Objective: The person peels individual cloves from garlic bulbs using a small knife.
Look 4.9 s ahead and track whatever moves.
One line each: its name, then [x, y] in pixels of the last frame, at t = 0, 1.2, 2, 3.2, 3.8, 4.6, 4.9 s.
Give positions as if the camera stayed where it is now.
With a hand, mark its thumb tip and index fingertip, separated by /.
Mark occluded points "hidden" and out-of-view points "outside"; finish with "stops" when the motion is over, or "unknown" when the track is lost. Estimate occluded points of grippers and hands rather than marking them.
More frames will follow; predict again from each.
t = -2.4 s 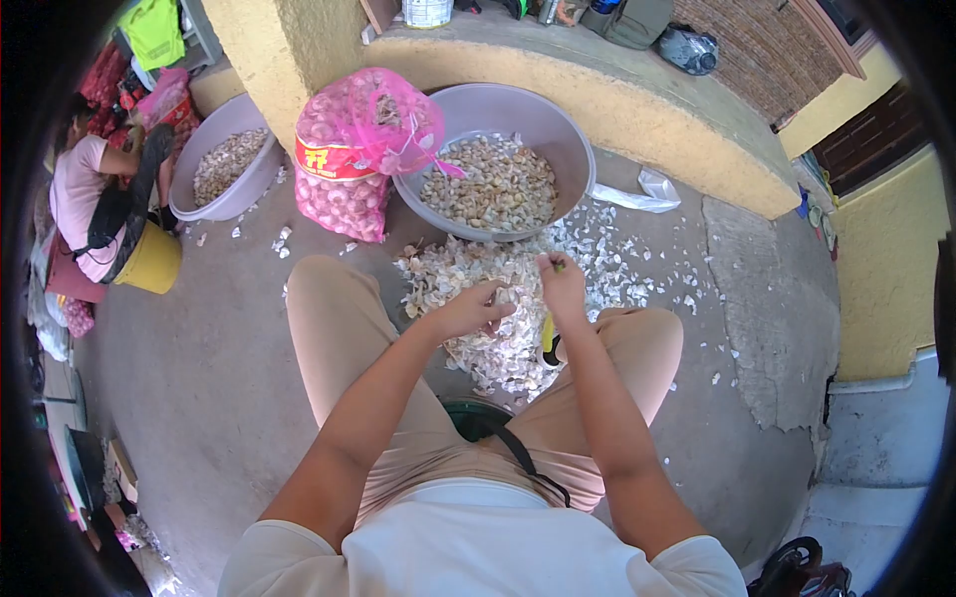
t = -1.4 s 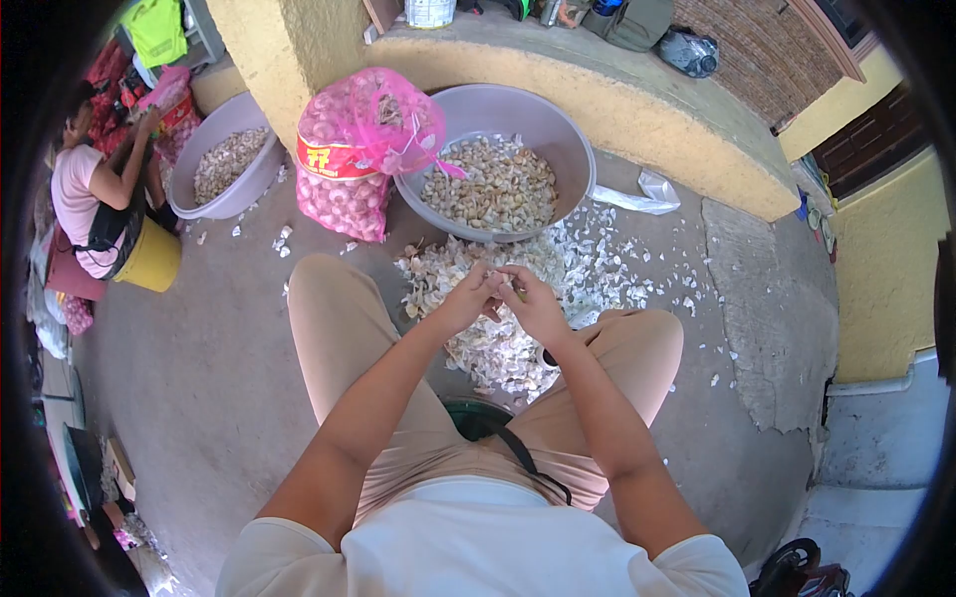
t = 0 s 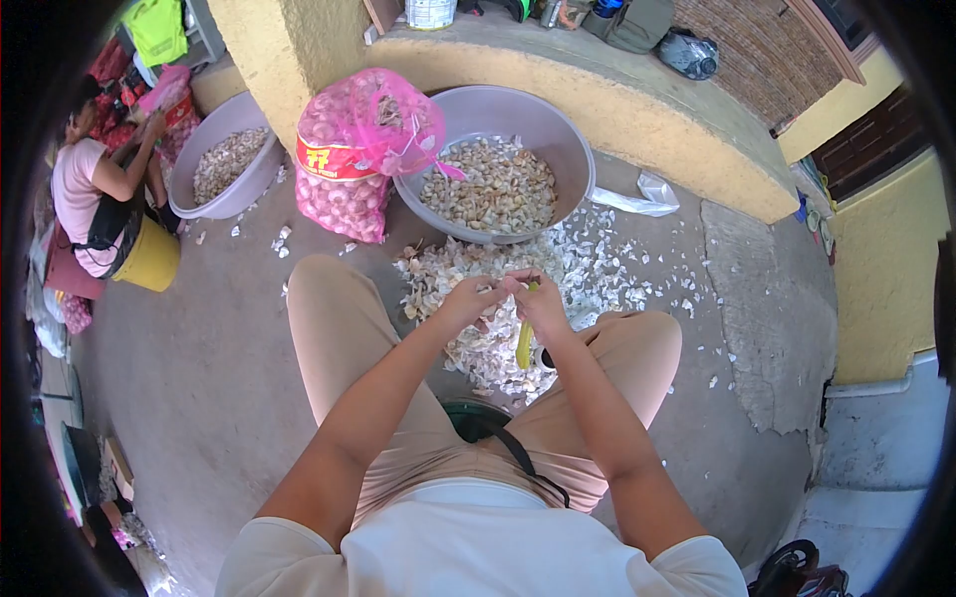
partly peeled garlic bulb: [508, 285] [513, 301] [489, 268] [515, 284] [509, 282] [503, 286] [500, 284]
left hand: [509, 290]/[505, 293] [482, 270]/[482, 272] [479, 263]/[488, 253] [491, 249]/[488, 247] [510, 276]/[506, 279] [500, 269]/[497, 283] [489, 260]/[495, 272]
right hand: [508, 278]/[509, 279] [507, 305]/[505, 307] [484, 270]/[489, 257] [512, 277]/[505, 274] stops

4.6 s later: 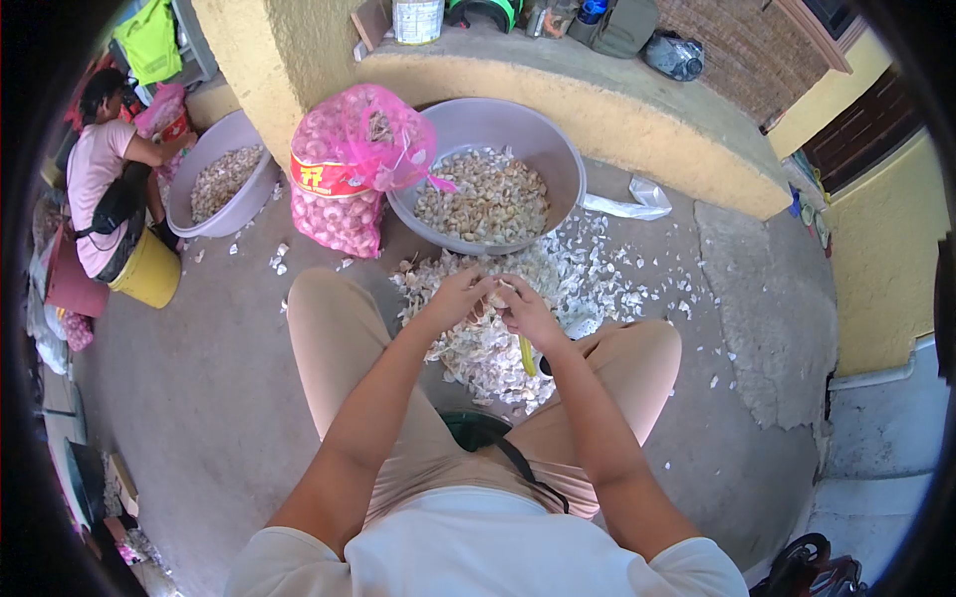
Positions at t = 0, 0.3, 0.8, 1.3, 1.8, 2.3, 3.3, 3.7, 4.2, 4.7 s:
small knife with yellow handle: [524, 343] [522, 341] [519, 342] [529, 337] [519, 341] [518, 340] [524, 335] [521, 326] [519, 325] [524, 333]
left hand: [491, 277]/[489, 292] [480, 269]/[487, 281] [460, 257]/[472, 263] [487, 314]/[485, 319] [503, 285]/[493, 286] [506, 285]/[499, 284] [495, 279]/[492, 299] [499, 265]/[502, 285] [496, 262]/[497, 282] [500, 264]/[486, 290]
right hand: [500, 287]/[493, 280] [499, 286]/[491, 276] [501, 287]/[491, 274] [516, 281]/[506, 272] [501, 286]/[493, 282] [507, 280]/[495, 277] [496, 281]/[490, 280] [502, 268]/[493, 263] [498, 271]/[491, 261] [494, 276]/[491, 267]

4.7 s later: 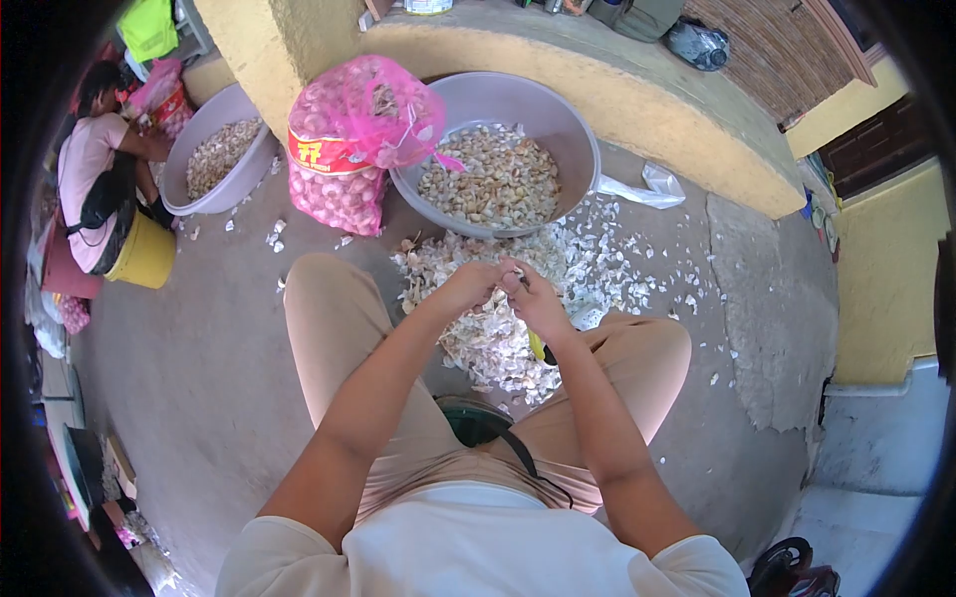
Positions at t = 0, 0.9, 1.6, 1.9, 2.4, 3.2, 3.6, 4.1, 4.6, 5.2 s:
small knife with yellow handle: [533, 336] [546, 352] [535, 345] [540, 336] [552, 331] [558, 326] [547, 343] [532, 338] [522, 343] [535, 331]
partly peeled garlic bulb: [503, 278] [509, 305] [503, 288] [504, 275] [521, 277] [545, 258] [529, 278] [526, 276] [517, 273] [527, 267]
left hand: [511, 261]/[495, 288] [497, 315]/[487, 297] [499, 254]/[493, 285] [502, 251]/[496, 280] [478, 233]/[482, 251] [530, 251]/[541, 223] [528, 293]/[531, 269] [528, 268]/[522, 268] [520, 258]/[516, 268] [499, 247]/[497, 260]
right hand: [505, 274]/[501, 261] [509, 292]/[512, 308] [508, 281]/[511, 294] [508, 277]/[509, 289] [526, 273]/[518, 281] [552, 254]/[543, 264] [538, 268]/[532, 281] [528, 268]/[526, 275] [521, 271]/[518, 275] [530, 261]/[531, 268]

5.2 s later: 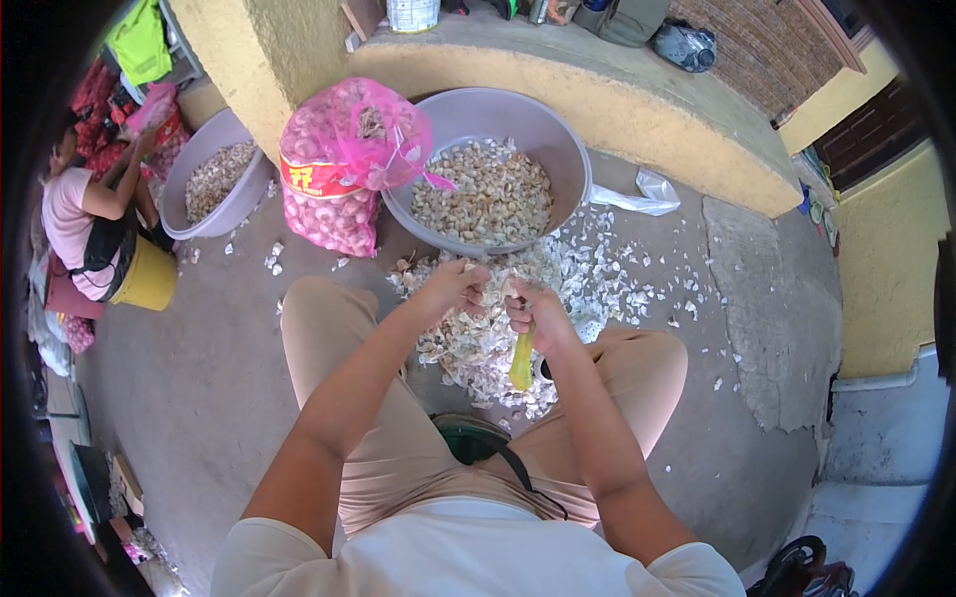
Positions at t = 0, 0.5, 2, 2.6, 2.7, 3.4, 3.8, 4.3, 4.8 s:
left hand: [484, 267]/[484, 280] [470, 261]/[463, 264] [470, 252]/[465, 277] [453, 256]/[453, 238] [413, 190]/[414, 187] [374, 141]/[371, 140] [339, 140]/[332, 132] [332, 141]/[325, 139] [326, 141]/[319, 142]
right hand: [515, 280]/[517, 287] [518, 289]/[515, 296] [495, 316]/[498, 315] [496, 261]/[499, 247] [486, 258]/[487, 244] [453, 247]/[454, 238] [447, 244]/[448, 238] [444, 245]/[442, 239] [460, 253]/[458, 244]

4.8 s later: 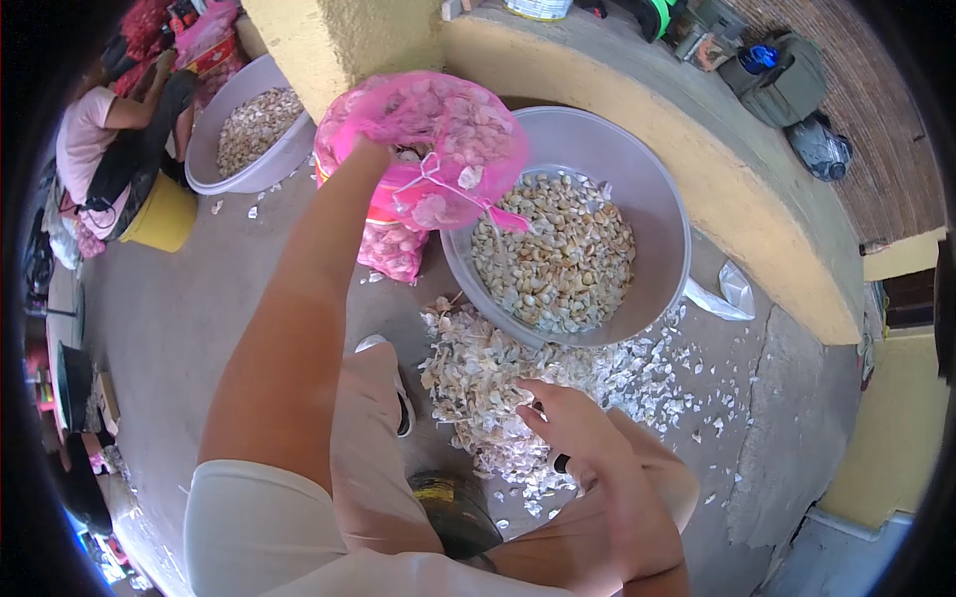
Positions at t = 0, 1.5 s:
left hand: [384, 135]/[376, 133] [518, 250]/[538, 252]
right hand: [523, 411]/[523, 386] [612, 411]/[615, 382]

